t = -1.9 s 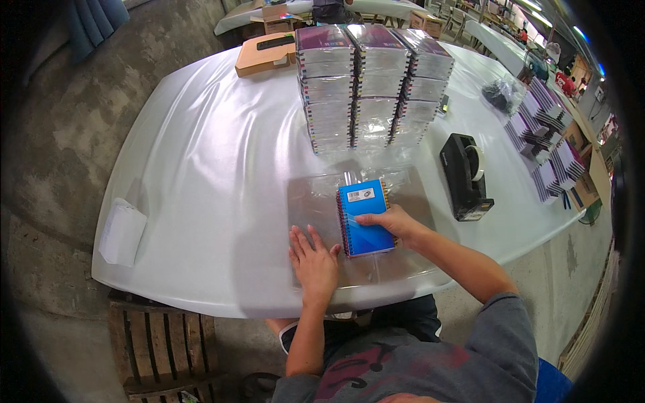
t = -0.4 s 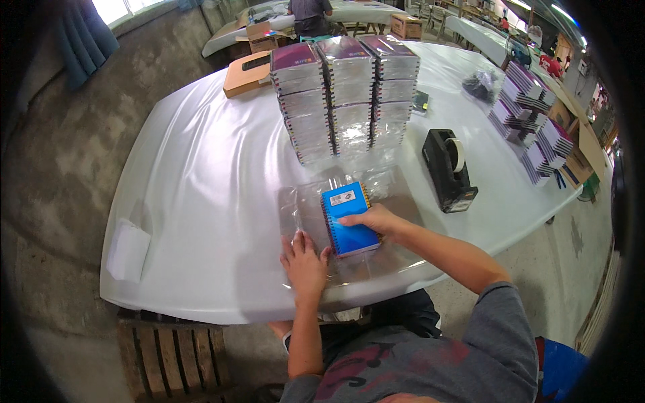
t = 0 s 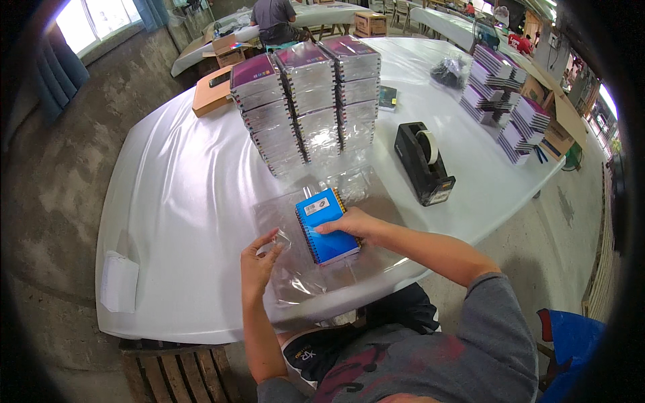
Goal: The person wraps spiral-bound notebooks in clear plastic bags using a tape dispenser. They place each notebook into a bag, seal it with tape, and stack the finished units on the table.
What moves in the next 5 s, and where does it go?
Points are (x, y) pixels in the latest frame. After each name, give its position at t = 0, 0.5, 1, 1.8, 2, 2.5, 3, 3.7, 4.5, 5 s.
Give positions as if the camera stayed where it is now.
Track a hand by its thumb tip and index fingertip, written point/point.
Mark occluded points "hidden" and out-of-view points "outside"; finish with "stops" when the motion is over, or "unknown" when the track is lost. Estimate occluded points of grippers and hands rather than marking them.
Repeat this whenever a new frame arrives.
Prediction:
clear plastic wrapping sheet: (324, 237) (323, 235) (332, 229) (332, 231) (333, 229) (344, 229) (340, 227) (323, 232) (324, 224) (328, 229)
left hand: (285, 251)/(276, 230) (295, 261)/(275, 222) (332, 247)/(303, 205) (324, 254)/(321, 217) (328, 256)/(323, 218) (330, 255)/(321, 217) (329, 255)/(319, 217) (327, 251)/(343, 209) (335, 255)/(330, 209) (340, 252)/(315, 212)
right hand: (318, 231)/(319, 225) (314, 226)/(316, 220) (316, 231)/(336, 208) (321, 232)/(336, 192) (322, 230)/(338, 191) (376, 245)/(399, 221) (379, 233)/(391, 207) (336, 242)/(330, 217) (329, 187)/(309, 175) (341, 220)/(333, 217)

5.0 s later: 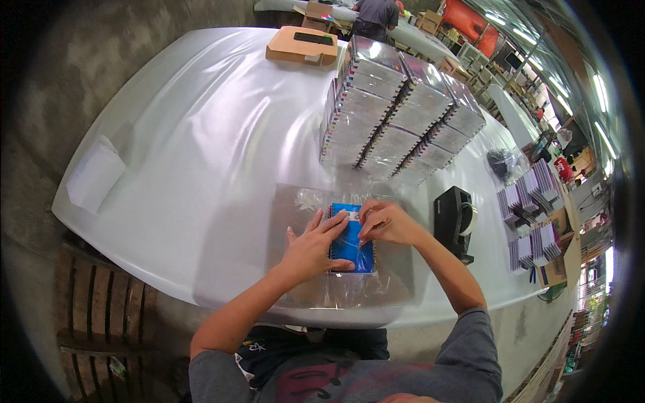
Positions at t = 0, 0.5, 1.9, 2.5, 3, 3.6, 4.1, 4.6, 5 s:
stack of blue spiral notebooks: (352, 239) (353, 240) (347, 237) (347, 239) (349, 240) (348, 240) (354, 252) (360, 254) (362, 254)
clear plastic wrapping sheet: (352, 245) (352, 246) (346, 240) (346, 242) (349, 243) (348, 242) (355, 252) (359, 256) (360, 256)
left hand: (350, 271)/(344, 220) (360, 276)/(357, 221) (339, 243)/(341, 213) (339, 245)/(341, 214) (343, 247)/(344, 213) (341, 248)/(336, 207) (370, 284)/(317, 217) (344, 280)/(336, 256) (344, 279)/(342, 258)
right hand: (365, 242)/(361, 234) (358, 247)/(353, 234) (465, 247)/(459, 250) (454, 273)/(452, 273) (368, 244)/(393, 189) (351, 239)/(386, 192) (362, 272)/(377, 222) (416, 274)/(417, 258) (377, 294)/(394, 246)

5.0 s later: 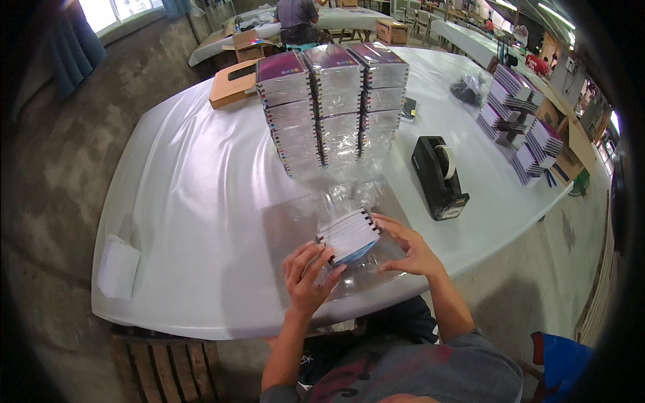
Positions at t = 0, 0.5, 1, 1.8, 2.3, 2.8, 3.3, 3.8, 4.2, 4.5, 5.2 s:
left hand: (344, 268)/(330, 251) (341, 267)/(354, 251) (352, 291)/(354, 238) (343, 308)/(354, 245) (344, 304)/(353, 244) (343, 301)/(353, 245) (343, 279)/(353, 244) (355, 253)/(344, 239) (355, 243)/(349, 232) (336, 232)/(330, 221) (331, 226)/(331, 214)
right hand: (381, 270)/(376, 220) (376, 263)/(361, 234) (372, 263)/(354, 249) (462, 188)/(458, 194) (464, 207)/(461, 207) (377, 230)/(366, 169) (378, 229)/(357, 192) (366, 249)/(360, 239) (371, 252)/(368, 240) (354, 236)/(350, 213) (348, 226)/(341, 218)

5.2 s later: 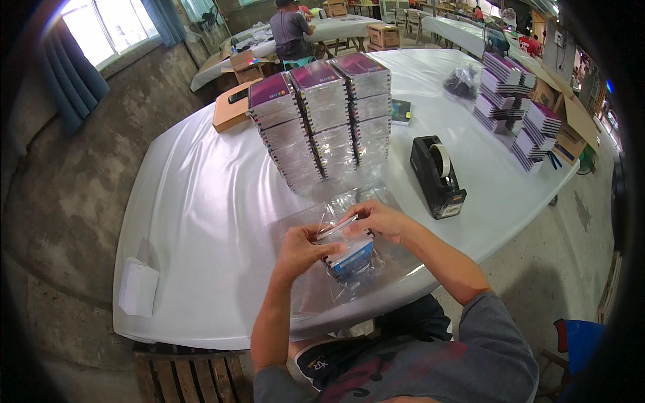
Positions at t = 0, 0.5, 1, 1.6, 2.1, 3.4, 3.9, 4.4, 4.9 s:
left hand: (331, 235)/(330, 223) (346, 252)/(331, 220) (349, 264)/(350, 248) (348, 263)/(350, 246) (348, 264)/(348, 247) (354, 272)/(346, 244) (366, 248)/(339, 196) (348, 284)/(317, 247) (353, 276)/(332, 265)
right hand: (346, 232)/(340, 226) (351, 236)/(349, 234) (452, 187)/(453, 181) (460, 185)/(454, 186) (464, 216)/(460, 209) (358, 260)/(361, 267) (350, 298)/(357, 293) (360, 281)/(352, 228) (377, 258)/(374, 238)

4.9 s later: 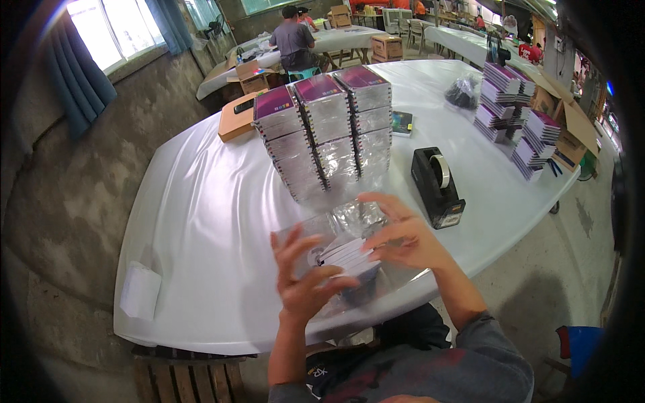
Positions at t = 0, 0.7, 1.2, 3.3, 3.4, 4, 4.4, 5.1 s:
left hand: (353, 283)/(333, 273) (347, 307)/(338, 275) (342, 299)/(354, 265) (331, 307)/(364, 270) (332, 305)/(367, 267) (338, 306)/(360, 270) (360, 264)/(355, 254) (341, 260)/(335, 250)
right hand: (377, 266)/(374, 247) (379, 295)/(354, 276) (355, 247)/(348, 241) (391, 243)/(378, 196) (368, 248)/(351, 191) (373, 273)/(353, 267) (364, 267)/(361, 218) (344, 257)/(342, 211)

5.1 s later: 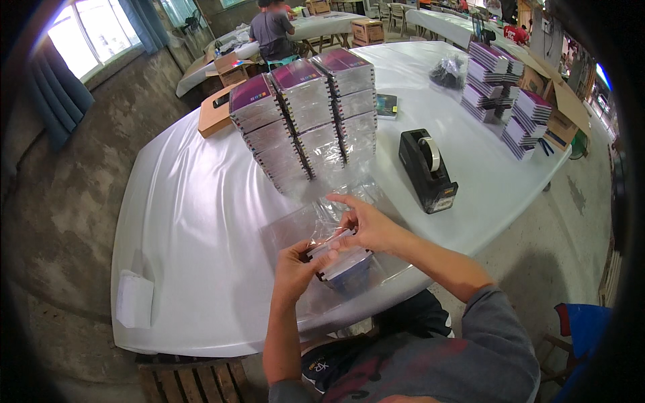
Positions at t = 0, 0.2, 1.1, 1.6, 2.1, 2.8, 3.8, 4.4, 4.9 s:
left hand: (331, 252)/(324, 241) (329, 247)/(314, 230) (334, 254)/(287, 217) (332, 253)/(297, 222) (321, 227)/(313, 223) (321, 245)/(315, 239) (335, 271)/(333, 253) stops
right hand: (334, 249)/(328, 201) (339, 242)/(327, 218) (340, 233)/(325, 229) (323, 215)/(314, 189) (331, 254)/(335, 239) (325, 246)/(327, 236) (365, 279)/(351, 266) (440, 172)/(436, 183) (461, 191)/(451, 188)

